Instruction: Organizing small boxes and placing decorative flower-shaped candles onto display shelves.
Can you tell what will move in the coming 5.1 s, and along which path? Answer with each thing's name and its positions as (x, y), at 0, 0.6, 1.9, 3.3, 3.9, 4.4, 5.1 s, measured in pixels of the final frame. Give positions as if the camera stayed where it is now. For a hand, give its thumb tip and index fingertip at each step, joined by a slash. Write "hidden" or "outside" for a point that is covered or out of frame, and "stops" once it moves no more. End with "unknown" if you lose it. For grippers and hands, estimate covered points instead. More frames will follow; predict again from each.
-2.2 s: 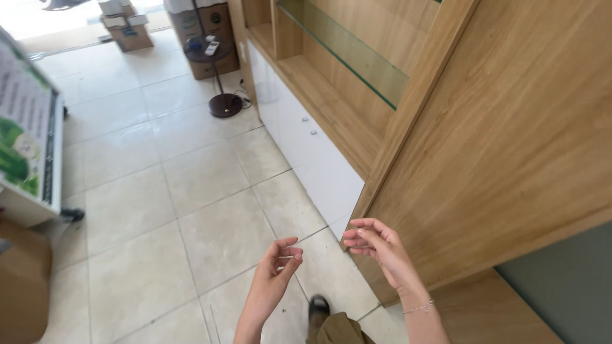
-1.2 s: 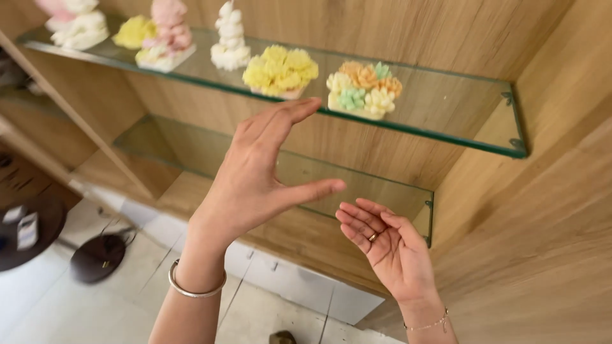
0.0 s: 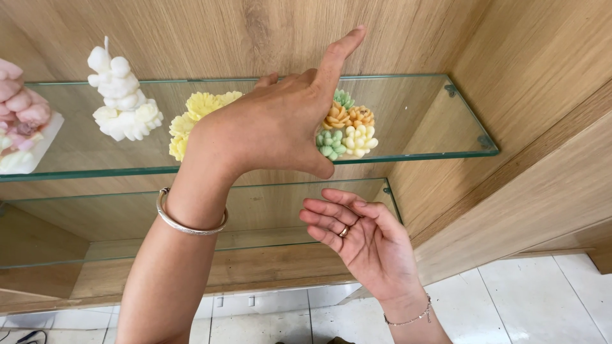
multicolored succulent flower candle: (342, 126) (363, 184) outside outside outside outside outside
left hand: (319, 170)/(355, 30) (353, 235)/(380, 72) outside/(480, 294) outside outside outside outside
right hand: (360, 203)/(324, 193) (372, 229)/(344, 218) outside/(528, 317) outside outside outside outside

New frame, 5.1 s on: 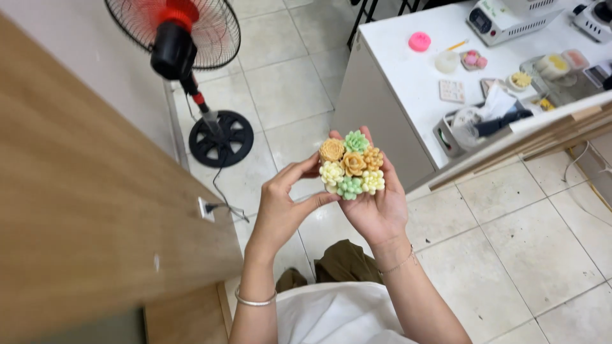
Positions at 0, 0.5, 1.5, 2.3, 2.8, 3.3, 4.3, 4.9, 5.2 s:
multicolored succulent flower candle: (351, 165) outside outside outside outside outside outside outside outside
left hand: (337, 200)/(321, 154) (306, 25)/outside outside outside outside outside outside outside outside
right hand: (381, 155)/(362, 125) outside outside outside outside outside outside outside outside

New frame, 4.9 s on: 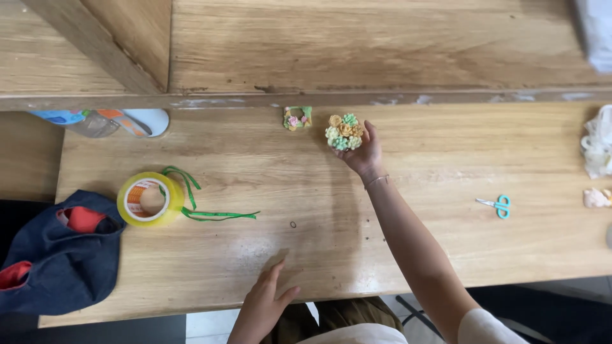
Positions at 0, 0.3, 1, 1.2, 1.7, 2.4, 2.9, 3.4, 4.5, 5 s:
multicolored succulent flower candle: (344, 132) (333, 128) hidden hidden hidden (328, 118) (328, 118) (328, 118) hidden hidden
left hand: (298, 286)/(281, 260) (303, 285)/(284, 263) (304, 278)/(284, 259) (303, 277)/(283, 261) (302, 279)/(281, 262) (304, 262)/(285, 240) (329, 231)/(309, 207) outside outside outside
right hand: (368, 122)/(350, 116) (345, 100)/(327, 104) (345, 90)/(325, 86) (341, 90)/(324, 84) (351, 93)/(331, 91) (356, 115)/(340, 130) outside unknown

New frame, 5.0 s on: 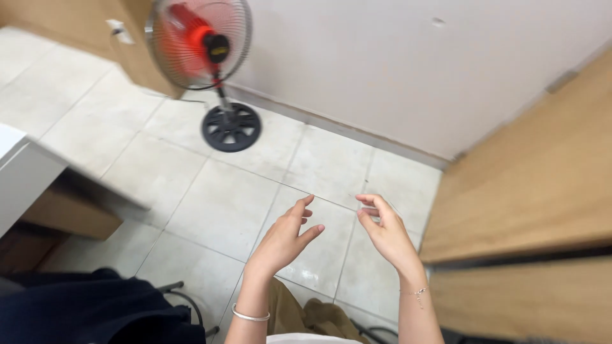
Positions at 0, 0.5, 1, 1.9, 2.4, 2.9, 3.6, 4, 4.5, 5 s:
left hand: (323, 227)/(310, 196) (226, 148)/(203, 129) (123, 83)/(96, 75) outside outside outside outside outside outside outside
right hand: (358, 211)/(357, 198) (244, 135)/(241, 129) (136, 67)/(134, 64) outside outside outside outside outside outside outside

